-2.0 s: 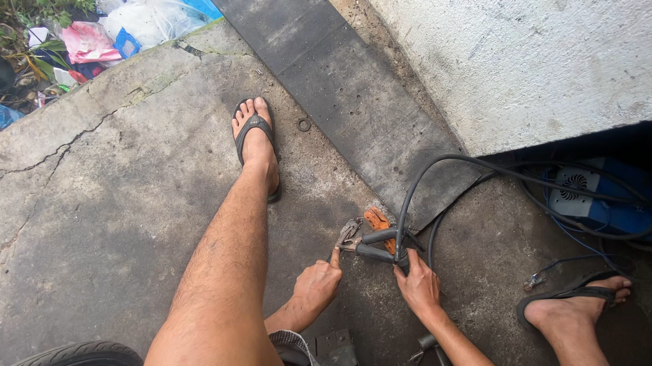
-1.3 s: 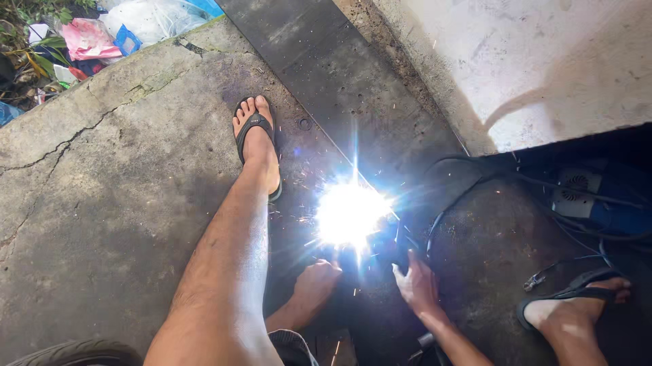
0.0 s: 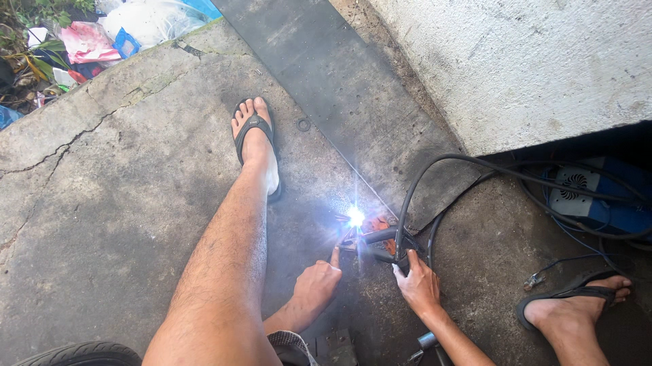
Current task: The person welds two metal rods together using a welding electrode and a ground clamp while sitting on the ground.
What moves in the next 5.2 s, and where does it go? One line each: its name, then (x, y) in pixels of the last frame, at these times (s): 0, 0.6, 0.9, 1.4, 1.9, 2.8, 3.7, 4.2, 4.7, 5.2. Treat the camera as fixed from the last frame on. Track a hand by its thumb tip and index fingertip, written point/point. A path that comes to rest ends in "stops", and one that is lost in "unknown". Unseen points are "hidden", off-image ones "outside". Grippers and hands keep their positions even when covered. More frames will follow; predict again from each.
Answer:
left hand: (257, 101)/(247, 99) (263, 105)/(248, 99) (261, 110)/(249, 99) (259, 107)/(247, 99) (271, 119)/(252, 99) (268, 116)/(251, 99) (258, 103)/(248, 99) stops

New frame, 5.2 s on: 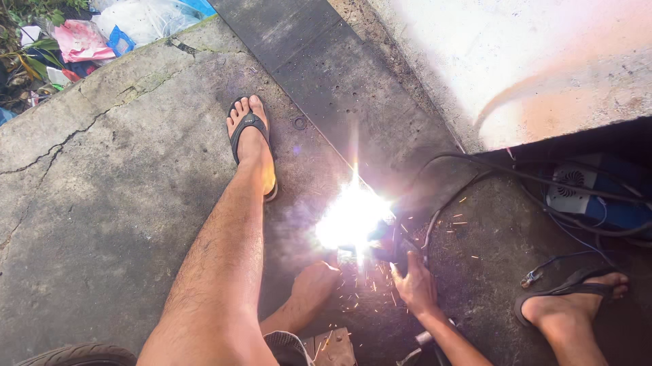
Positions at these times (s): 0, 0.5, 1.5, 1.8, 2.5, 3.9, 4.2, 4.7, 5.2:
left hand: (253, 100)/(244, 98) (256, 105)/(245, 96) (256, 98)/(245, 94) (292, 179)/(292, 163) (320, 280)/(336, 244) (320, 280)/(334, 250) (326, 287)/(330, 264) (331, 286)/(332, 261) (335, 285)/(333, 258)

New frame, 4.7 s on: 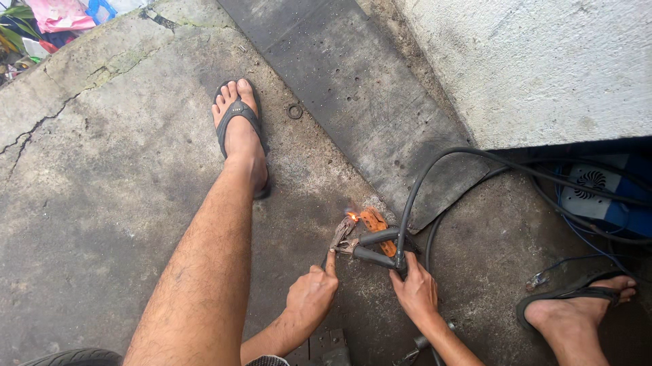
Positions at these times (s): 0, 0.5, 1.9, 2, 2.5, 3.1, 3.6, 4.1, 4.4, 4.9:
orange electrode holder: (383, 235) (386, 240) (397, 251) (399, 254) (398, 254) (395, 257) (390, 262) (386, 260) stops
locking pliers gripping small metal workpiece: (336, 244) (339, 244) (345, 244) (345, 240) (354, 251) (371, 249) (373, 254) (365, 248) (370, 253) (371, 256)
black-handled ground clamp: (367, 246) (368, 247) (377, 233) (374, 224) (377, 226) (395, 233) (397, 235) (386, 225) (391, 230) (394, 233)
left hand: (326, 290)/(328, 263) (330, 291)/(329, 261) (335, 277)/(331, 249) (336, 271)/(333, 245) (348, 279)/(346, 252) (367, 279)/(365, 252) (371, 283)/(365, 257) (359, 275)/(354, 251) (368, 281)/(362, 255) (368, 281)/(363, 255)
right hand: (392, 272)/(404, 253) (399, 277)/(410, 258) (406, 281)/(418, 268) (407, 283)/(419, 269) (407, 291)/(416, 279) (395, 284)/(401, 281) (384, 287)/(390, 287) (380, 288)/(386, 286) stops

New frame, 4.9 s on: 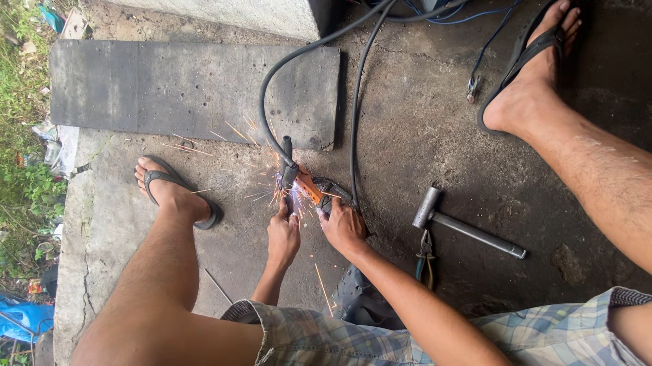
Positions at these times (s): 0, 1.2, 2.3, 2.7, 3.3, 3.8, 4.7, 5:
orange electrode holder: (312, 189) (311, 190) (311, 189) (311, 189) (311, 192) (312, 194) (388, 232) (405, 222)
locking pliers gripping small metal workpiece: (286, 197) (285, 196) (286, 196) (286, 197) (285, 196) (284, 197) (253, 245) (243, 253)
black-handled ground clamp: (288, 167) (288, 167) (288, 167) (289, 167) (287, 166) (288, 166) (319, 183) (309, 190)
left hand: (294, 216)/(286, 200) (296, 216)/(289, 202) (294, 215)/(288, 202) (295, 216)/(291, 205) (292, 220)/(293, 216) (296, 222)/(289, 209) (321, 243)/(298, 213) (318, 237)/(309, 222)
right hand: (319, 214)/(334, 206) (320, 216)/(333, 207) (320, 213)/(334, 210) (318, 217)/(332, 213) (319, 216)/(332, 213) (322, 219)/(334, 212) (406, 256)/(419, 231) unknown

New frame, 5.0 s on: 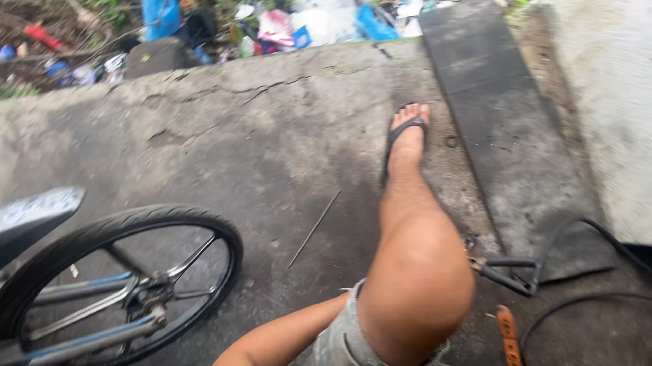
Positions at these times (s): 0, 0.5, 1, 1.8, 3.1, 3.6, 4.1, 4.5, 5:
orange electrode holder: (461, 313) (525, 312) (480, 243) (452, 244) (461, 271) (462, 279) (462, 275) (463, 267) (492, 234)
locking pliers gripping small metal workpiece: (399, 252) (384, 252) stops
long welding electrode rod: (314, 229) (283, 240) (167, 222) (332, 166) (375, 199) (387, 209) (392, 210) (395, 208) (419, 188)
left hand: (394, 279)/(391, 263) (280, 262)/(274, 260) (182, 244)/(176, 249) (358, 196)/(356, 202) (382, 199)/(376, 203) (392, 209)/(386, 212) (398, 213)/(392, 217) (399, 209)/(395, 213) (372, 235)/(375, 241)

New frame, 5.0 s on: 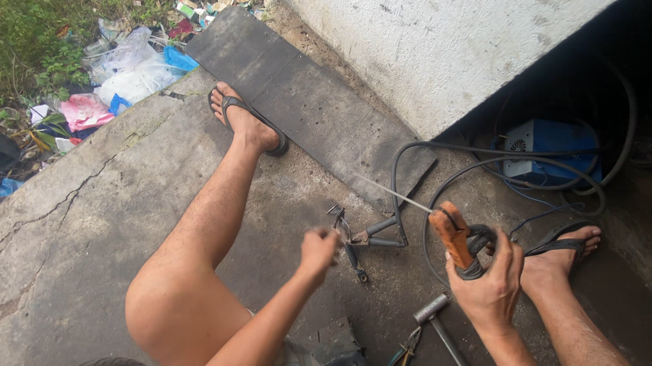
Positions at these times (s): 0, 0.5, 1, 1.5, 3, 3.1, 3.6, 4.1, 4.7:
orange electrode holder: (455, 239) (433, 220) (425, 259) (424, 268) (446, 240) (446, 238) (428, 232) (400, 219) (405, 202)
locking pliers gripping small metal workpiece: (349, 247) (346, 246) (354, 265) (354, 265) (346, 244) (344, 241) (335, 236) stops
black-handled ground clamp: (377, 236) (377, 236) (377, 236) (377, 236) (373, 235) (369, 231) (357, 229) (361, 229) (363, 229)
long welding electrode rod: (393, 193) (375, 191) (370, 210) (361, 211) (370, 202) (369, 202) (353, 209) (337, 209) (346, 209)
left hand: (338, 235)/(340, 240) (367, 277)/(359, 289) (382, 224)/(380, 218) (373, 225)/(375, 223) (360, 263)/(351, 267) (357, 262)/(350, 266) (335, 257)/(330, 258) (334, 260)/(326, 250) (332, 264)/(329, 250)
right hand: (453, 252)/(498, 228) (432, 249)/(474, 214) (439, 268)/(473, 242) (445, 274)/(477, 253) (446, 258)/(481, 220) (448, 258)/(480, 217) (439, 246)/(455, 200) (416, 232)/(420, 182) (430, 254)/(416, 176)

